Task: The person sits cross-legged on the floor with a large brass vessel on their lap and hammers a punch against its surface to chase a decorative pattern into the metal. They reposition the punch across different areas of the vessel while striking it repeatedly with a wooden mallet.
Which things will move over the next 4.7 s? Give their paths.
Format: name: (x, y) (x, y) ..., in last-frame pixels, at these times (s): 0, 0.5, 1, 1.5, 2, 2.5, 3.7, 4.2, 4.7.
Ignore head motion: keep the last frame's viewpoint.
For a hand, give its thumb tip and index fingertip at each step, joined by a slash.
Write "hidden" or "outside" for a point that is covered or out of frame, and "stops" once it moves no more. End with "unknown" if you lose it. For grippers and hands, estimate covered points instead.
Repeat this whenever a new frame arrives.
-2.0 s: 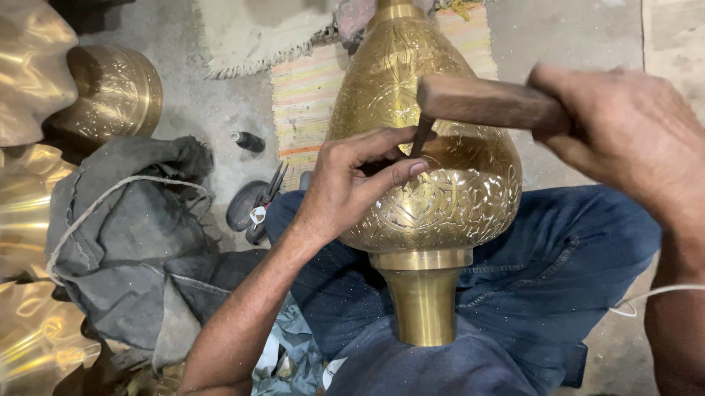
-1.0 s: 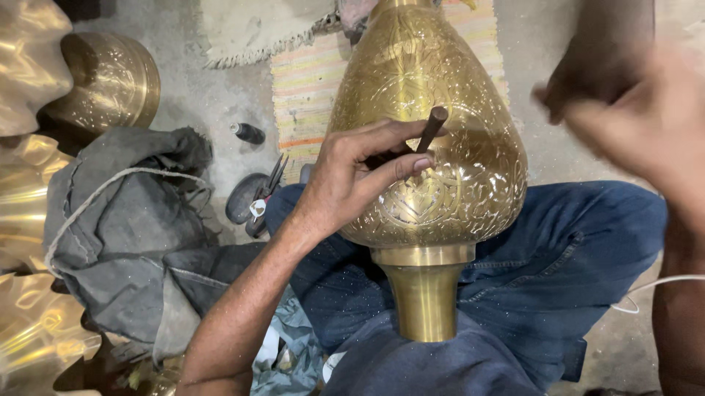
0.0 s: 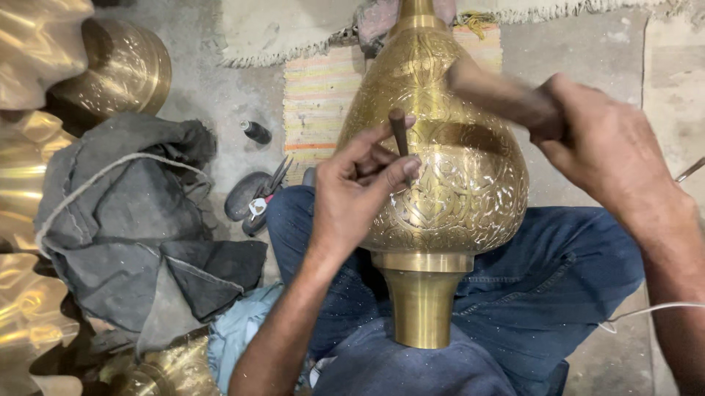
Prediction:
small dark metal punch: (402, 144) (407, 147) (408, 147) (405, 147) (405, 149) (400, 152) (413, 154) stops
flat wooden mallet stick: (523, 106) (554, 12) (507, 64) (500, 73) (547, 33) (553, 45) (511, 30) (573, 46) (498, 82)
left hand: (409, 164)/(397, 128) (416, 168)/(408, 133) (416, 169)/(402, 136) (410, 166)/(399, 136) (411, 170)/(405, 137) (404, 169)/(397, 135) (425, 175)/(411, 146) (423, 174)/(407, 144) (423, 175)/(404, 146)
right hand: (541, 139)/(556, 107) (515, 52)/(541, 25) (525, 85)/(514, 53) (531, 87)/(534, 78) (509, 69)/(529, 66) (522, 96)/(549, 72) (506, 97)/(509, 59) (522, 29)/(508, 24) (531, 82)/(537, 60)

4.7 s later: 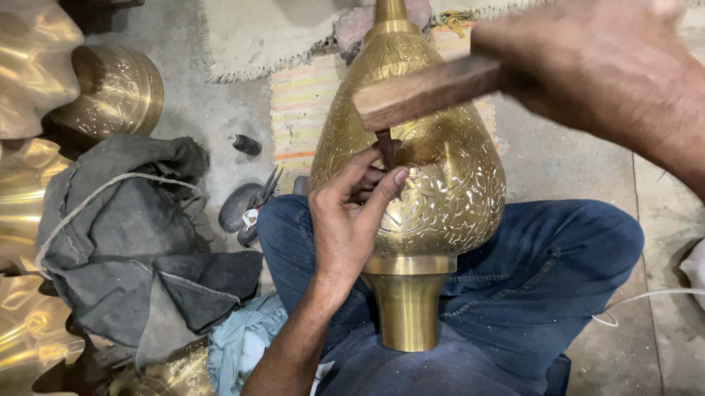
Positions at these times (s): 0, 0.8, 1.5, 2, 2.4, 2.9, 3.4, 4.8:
small dark metal punch: (389, 156) (393, 157) (421, 152) (424, 151) (426, 150) (434, 149) (437, 146) (443, 150)
flat wooden mallet stick: (468, 79) (480, 69) (497, 129) (586, 81) (564, 79) (573, 81) (595, 88) (533, 132)
left hand: (401, 177)/(382, 149) (403, 180)/(385, 145) (424, 177)/(419, 145) (425, 178)/(422, 145) (425, 179)/(424, 146) (432, 177)/(432, 144) (432, 176)/(434, 145) (439, 177)/(438, 144)
right hand: (501, 78)/(504, 56) (510, 92)/(505, 61) (513, 144)/(516, 127) (539, 89)/(567, 88) (515, 122)/(535, 102) (519, 132)/(537, 137) (532, 112)/(544, 117) (541, 163)/(545, 134)

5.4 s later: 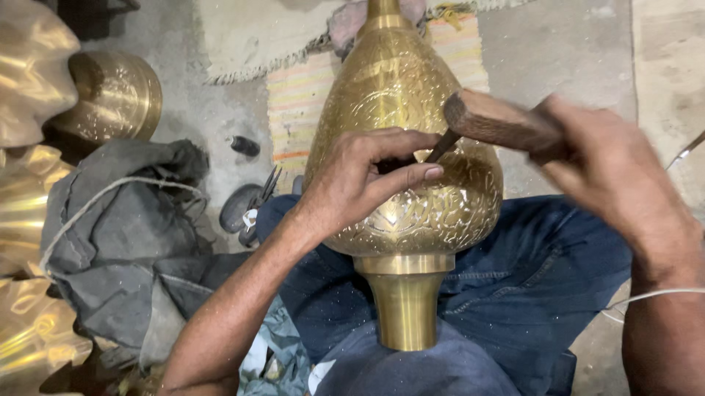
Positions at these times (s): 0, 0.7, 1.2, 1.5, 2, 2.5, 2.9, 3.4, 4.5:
small dark metal punch: (439, 151) (441, 151) (440, 149) (443, 151) (440, 153) (438, 156) (437, 162) (441, 167) (297, 174)
flat wooden mallet stick: (529, 130) (548, 115) (648, 104) (649, 86) (563, 129) (625, 106) (573, 123) (601, 123) (551, 145)
left hand: (435, 175)/(434, 141) (434, 175)/(439, 144) (431, 175)/(435, 146) (434, 175)/(440, 146) (428, 176)/(436, 151) (425, 178)/(435, 155) (425, 182)/(439, 153) (426, 186)/(439, 159) (305, 183)/(299, 166)
right hand: (533, 158)/(541, 132) (556, 129)/(571, 109) (604, 93)/(621, 92) (580, 104)/(594, 104) (544, 163)/(540, 146) (567, 116)/(570, 117) (558, 145)/(562, 119) (556, 140)/(582, 134) (517, 153)/(522, 147)

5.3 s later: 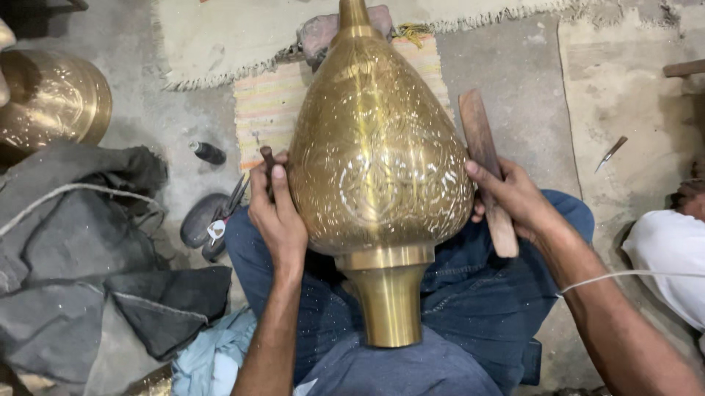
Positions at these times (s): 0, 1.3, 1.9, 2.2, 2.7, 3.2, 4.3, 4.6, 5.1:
small dark metal punch: (271, 166) (262, 155) (367, 180) (374, 164) (369, 164) (374, 166) (370, 161) (373, 160) (373, 168)
flat wooden mallet stick: (488, 174) (491, 143) (483, 139) (490, 106) (456, 85) (475, 79) (476, 30) (461, 57) (479, 78)
left hand: (276, 168)/(281, 159) (267, 156)/(274, 149) (385, 184)/(364, 157) (385, 178)/(366, 152) (383, 181)/(370, 164) (386, 175)/(370, 158) (382, 178)/(370, 156) (386, 179)/(371, 160) (382, 182)/(370, 162)
right hand: (466, 167)/(464, 171) (467, 142)/(471, 133) (489, 147)/(488, 117) (507, 117)/(506, 90) (476, 97)/(461, 64) (480, 92)/(481, 67) (496, 75)/(486, 54) (497, 76)/(508, 69) (489, 94)/(485, 71)

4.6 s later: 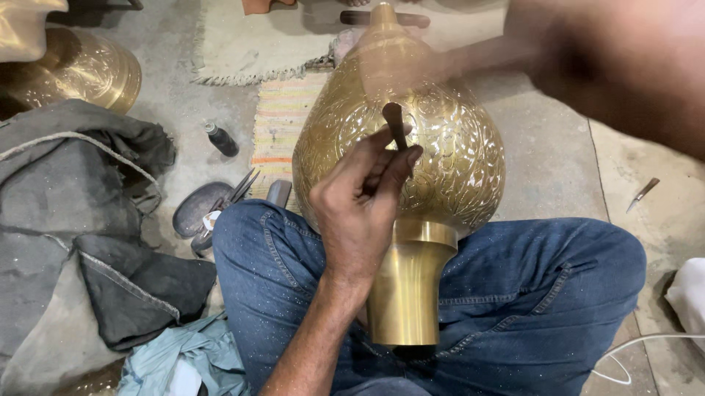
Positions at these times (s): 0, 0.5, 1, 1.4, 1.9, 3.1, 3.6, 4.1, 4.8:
small dark metal punch: (399, 134) (397, 143) (382, 150) (373, 144) (371, 147) (377, 149) (382, 156) (379, 155) (372, 174)
flat wooden mallet stick: (496, 55) (519, 63) (478, 73) (464, 45) (450, 58) (493, 35) (489, 91) (480, 91) (496, 108)
left hand: (410, 157)/(396, 134) (406, 160)/(395, 136) (392, 163)/(380, 135) (384, 166)/(374, 141) (383, 166)/(372, 136) (385, 167)/(379, 136) (387, 168)/(381, 142) (386, 166)/(378, 138) (387, 181)/(373, 160)
right hand: (533, 75)/(546, 68) (528, 81)/(527, 54) (494, 58)/(508, 30) (482, 78)/(512, 40) (471, 59)/(507, 42) (488, 89)/(491, 41) (499, 77)/(516, 60) (511, 81)/(517, 63) (530, 102)/(525, 89)

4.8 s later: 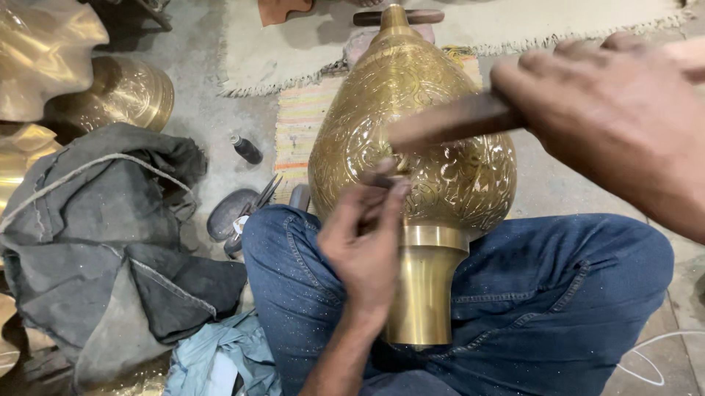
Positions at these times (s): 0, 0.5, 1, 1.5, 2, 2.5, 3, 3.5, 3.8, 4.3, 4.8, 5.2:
flat wooden mallet stick: (507, 108) (454, 68) (449, 99) (443, 80) (419, 66) (419, 77) (410, 122) (442, 106) (426, 110) (421, 115) (419, 113) (442, 120)
left hand: (397, 187)/(382, 167) (398, 188)/(384, 172) (402, 189)/(387, 175) (403, 188)/(388, 180) (400, 187)/(387, 174) (401, 189)/(387, 180) (400, 191)/(386, 175) (399, 190)/(386, 178) (398, 190)/(384, 176) (401, 189)/(386, 184) (399, 195)/(389, 189) (399, 196)/(386, 193)
right hand: (542, 100)/(537, 87) (475, 69)/(474, 45) (474, 84)/(455, 53) (459, 78)/(440, 37) (452, 87)/(437, 39) (463, 62)/(455, 49) (465, 85)/(452, 61) (464, 88)/(455, 52) (459, 81)/(455, 44) (460, 77)/(434, 58) (459, 99)/(433, 58) (459, 98)/(443, 66)

